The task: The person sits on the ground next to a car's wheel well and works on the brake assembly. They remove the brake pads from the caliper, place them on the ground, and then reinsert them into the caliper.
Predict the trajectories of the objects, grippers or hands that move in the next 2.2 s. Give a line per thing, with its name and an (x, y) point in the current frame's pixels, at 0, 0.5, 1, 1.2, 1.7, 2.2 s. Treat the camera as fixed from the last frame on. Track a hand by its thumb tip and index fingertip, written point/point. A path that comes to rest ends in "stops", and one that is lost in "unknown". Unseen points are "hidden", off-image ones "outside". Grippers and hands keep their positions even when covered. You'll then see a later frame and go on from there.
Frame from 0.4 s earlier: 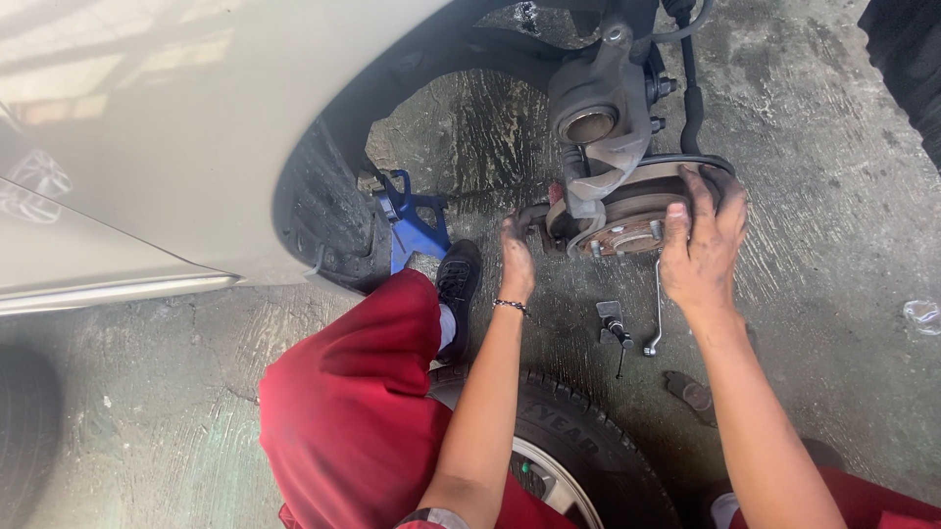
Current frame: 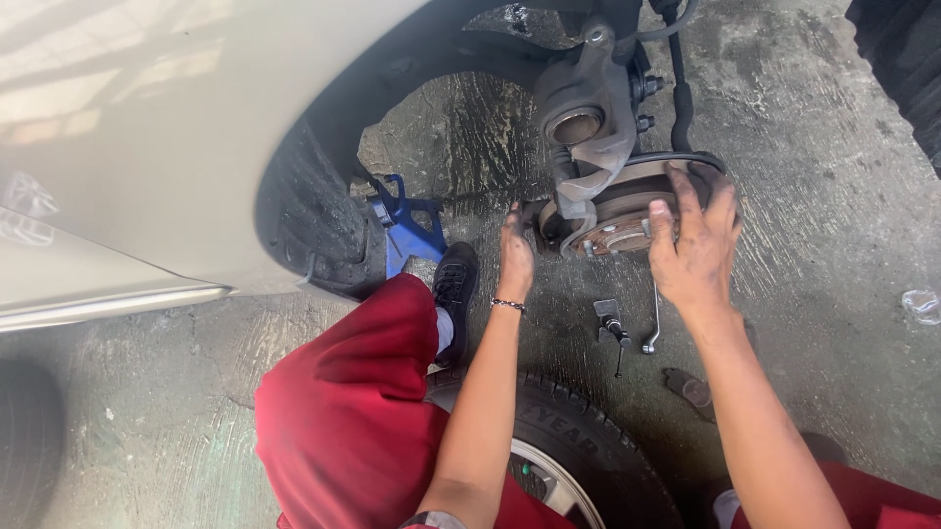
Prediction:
left hand: (510, 215)/(521, 203) (522, 210)/(531, 196) (518, 199)/(532, 189) (519, 205)/(526, 194) (510, 204)/(526, 199) (512, 199)/(534, 188)
right hand: (653, 206)/(672, 170) (671, 201)/(689, 166) (688, 201)/(716, 170) (690, 201)/(719, 169) (696, 204)/(721, 176) (697, 201)/(724, 177)

